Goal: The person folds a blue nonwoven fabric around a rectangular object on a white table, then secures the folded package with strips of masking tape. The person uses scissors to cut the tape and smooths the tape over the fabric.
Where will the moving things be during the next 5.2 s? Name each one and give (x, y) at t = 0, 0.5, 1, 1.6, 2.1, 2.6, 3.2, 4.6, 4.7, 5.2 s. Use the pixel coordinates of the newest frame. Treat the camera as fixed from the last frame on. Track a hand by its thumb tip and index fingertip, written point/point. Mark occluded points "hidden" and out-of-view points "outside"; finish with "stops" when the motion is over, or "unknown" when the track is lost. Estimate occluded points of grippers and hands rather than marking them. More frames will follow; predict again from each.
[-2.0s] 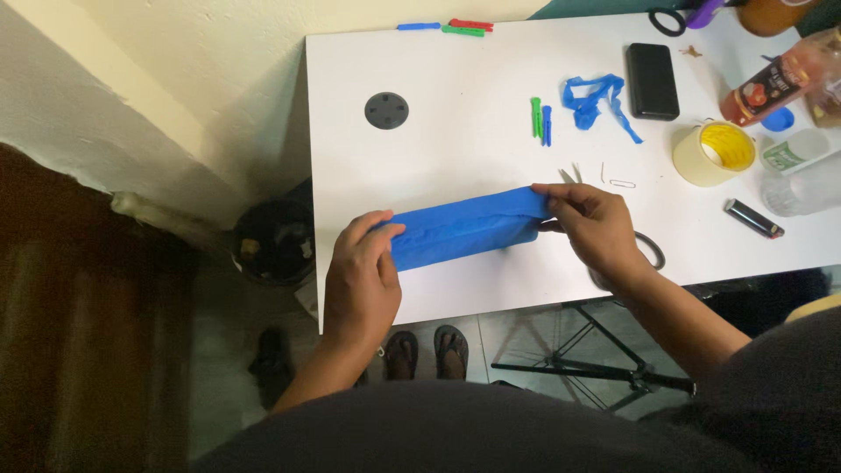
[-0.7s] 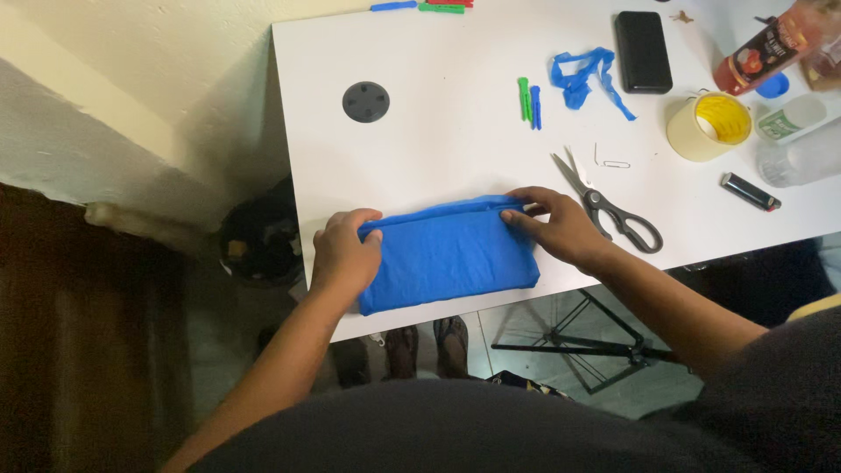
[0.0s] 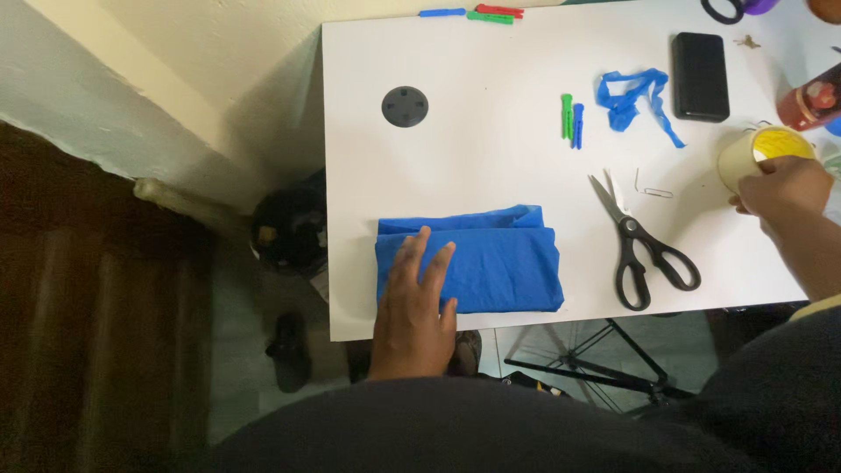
blue fabric-wrapped package: (469, 263) (467, 298) stops
masking tape roll: (762, 158) (591, 177) (490, 270) (476, 322) (472, 350) (472, 359) (491, 314) (493, 323) stops
left hand: (455, 299)/(447, 242) (453, 280)/(439, 246) (442, 226)/(443, 232) (447, 255)/(453, 251) (452, 266)/(452, 271) (458, 266)/(453, 270) (478, 231)/(472, 231) (471, 234)/(473, 229) stops
right hand: (744, 182)/(757, 167) (603, 211)/(601, 196) (482, 299)/(510, 271) (480, 334)/(505, 307) (473, 356)/(505, 322) (475, 358)/(505, 316) (486, 315)/(514, 287) (469, 302)/(509, 297) stops

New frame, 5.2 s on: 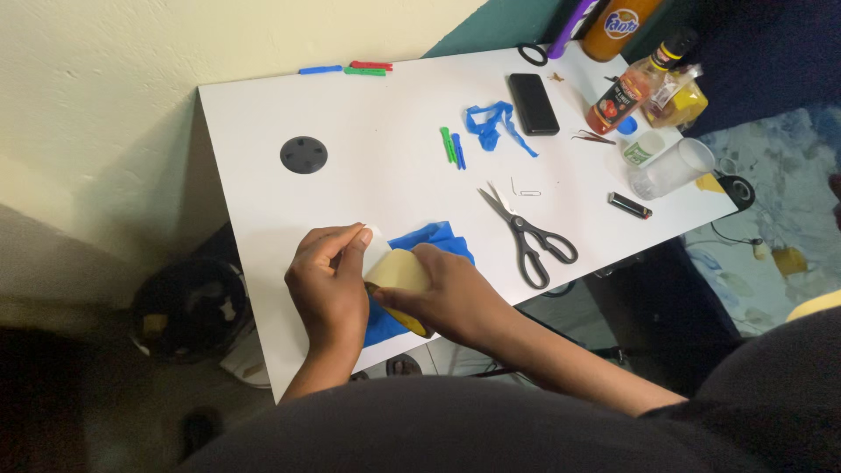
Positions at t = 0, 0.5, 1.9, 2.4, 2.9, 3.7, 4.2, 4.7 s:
blue fabric-wrapped package: (414, 272) (414, 272) (414, 272) (414, 272) (383, 291) (382, 295) (379, 304) (375, 310)
masking tape roll: (401, 285) (407, 303) (423, 299) (471, 347) (494, 314) (463, 313) (460, 323) (462, 337)
left hand: (362, 235)/(364, 233) (368, 231)/(367, 227) (418, 244)/(420, 225) (331, 248)/(292, 224) (330, 292)/(275, 275) (331, 304)/(314, 276) (352, 329)/(315, 286) (352, 343)/(317, 293)
right hand: (375, 296)/(408, 286) (382, 304)/(413, 295) (428, 252)/(415, 253) (451, 263)/(469, 227) (454, 252)/(460, 241) (427, 247)/(430, 240) (427, 255)/(429, 255) (435, 262)/(435, 253)

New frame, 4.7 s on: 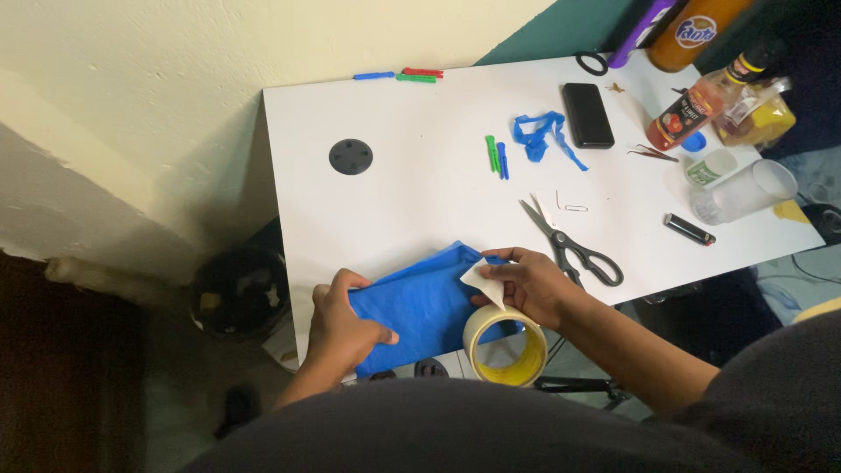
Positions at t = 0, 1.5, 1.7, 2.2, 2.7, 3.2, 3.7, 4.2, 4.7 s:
blue fabric-wrapped package: (420, 310) (403, 255) (401, 260) (397, 263) (399, 266) stops
masking tape roll: (505, 347) (485, 350) (487, 355) (480, 353) (490, 348) (519, 329) (528, 307) (552, 344) (523, 321)
left hand: (396, 339)/(366, 287) (441, 258)/(429, 211) (447, 261)/(455, 215) (449, 266)/(456, 216) (450, 268)/(483, 231) (454, 270)/(470, 233) (456, 278)/(474, 246) (453, 277)/(480, 261) (445, 258)/(479, 237)
right hand: (485, 268)/(485, 259) (473, 291)/(472, 241) (473, 294)/(470, 243) (476, 286)/(476, 247) (495, 269)/(485, 260) (501, 223)/(498, 251) (494, 233)/(497, 243) (527, 267)/(513, 263) (514, 230)/(513, 203)

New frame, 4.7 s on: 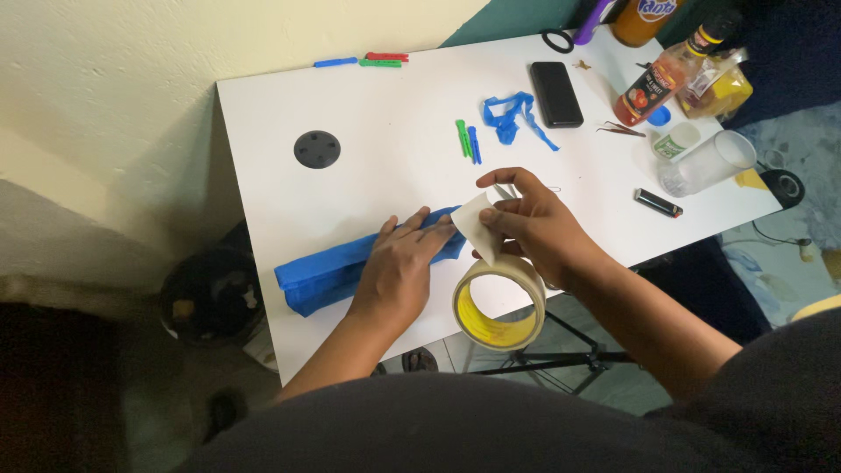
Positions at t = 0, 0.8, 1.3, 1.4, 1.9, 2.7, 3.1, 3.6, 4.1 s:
masking tape roll: (499, 304) (462, 295) (452, 299) (455, 305) (447, 303) (455, 299) (480, 315) (486, 303) (489, 308)
left hand: (417, 247)/(451, 224) (440, 207)/(427, 210) (449, 224)/(443, 222) (447, 224)/(443, 223) (460, 228)/(454, 233) (457, 234)/(452, 234) (454, 222)/(445, 217) (448, 217)/(444, 216) (447, 217)/(443, 216)
right hand: (484, 213)/(482, 187) (458, 211)/(461, 189) (460, 225)/(462, 206) (464, 232)/(462, 208) (482, 251)/(479, 228) (434, 338)/(442, 313) (474, 332)/(477, 338) (483, 284)/(484, 311) (490, 271)/(482, 305)

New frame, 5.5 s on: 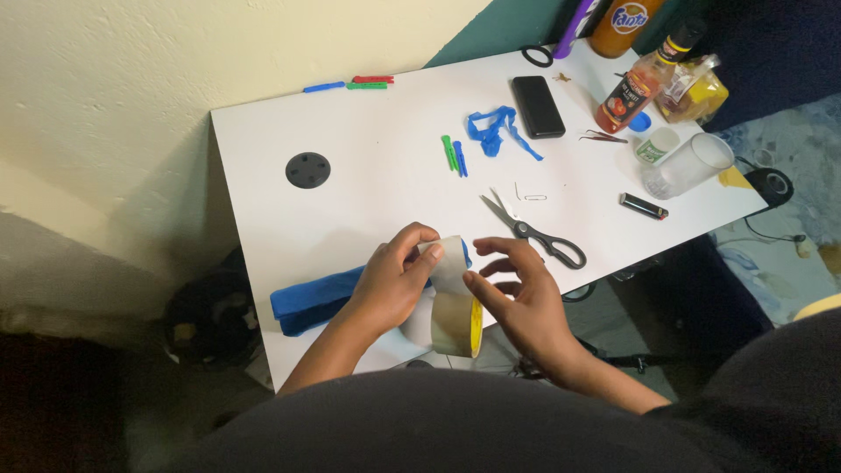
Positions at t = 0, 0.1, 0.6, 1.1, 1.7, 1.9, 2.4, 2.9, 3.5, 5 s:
masking tape roll: (456, 325) (457, 323) (462, 314) (453, 317) (454, 320) (450, 320) stops
left hand: (441, 248)/(437, 244) (441, 249)/(438, 249) (442, 279)/(450, 248) (409, 287)/(433, 223) (412, 287)/(435, 261) (419, 280)/(431, 262) (420, 264)/(417, 264) (413, 251)/(401, 248) (407, 247)/(396, 245) (423, 249)/(424, 249)
right hand: (467, 281)/(475, 253) (461, 271)/(465, 241) (477, 257)/(472, 254) (464, 273)/(464, 268) (462, 275)/(462, 266) (451, 262)/(446, 255) (439, 230)/(437, 225) (429, 222)/(428, 222) (421, 221)/(422, 220) (482, 242)/(486, 229)

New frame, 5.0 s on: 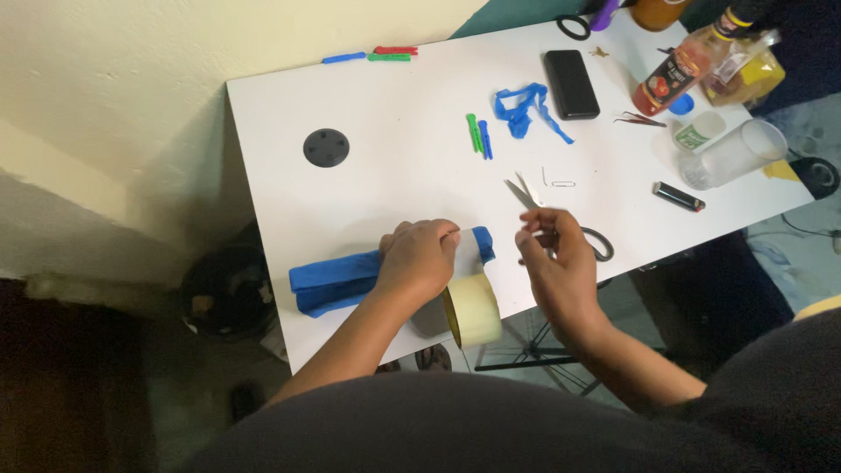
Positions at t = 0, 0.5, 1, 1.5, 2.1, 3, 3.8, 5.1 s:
masking tape roll: (473, 310) (480, 313) (479, 313) (479, 319) (478, 322) (478, 284) (461, 247) (458, 263)
left hand: (455, 237)/(456, 236) (441, 274)/(456, 224) (438, 274)/(455, 227) (437, 268)/(444, 230) (440, 273)/(446, 232) (458, 233)/(436, 206) (398, 264)/(419, 212) (427, 272)/(438, 233)
right hand: (519, 235)/(524, 221) (476, 335)/(499, 301) (486, 313)/(494, 277) (483, 313)/(483, 285) (479, 307)/(480, 283) (463, 319)/(505, 260) (447, 251)/(478, 212) (445, 250)/(467, 221)

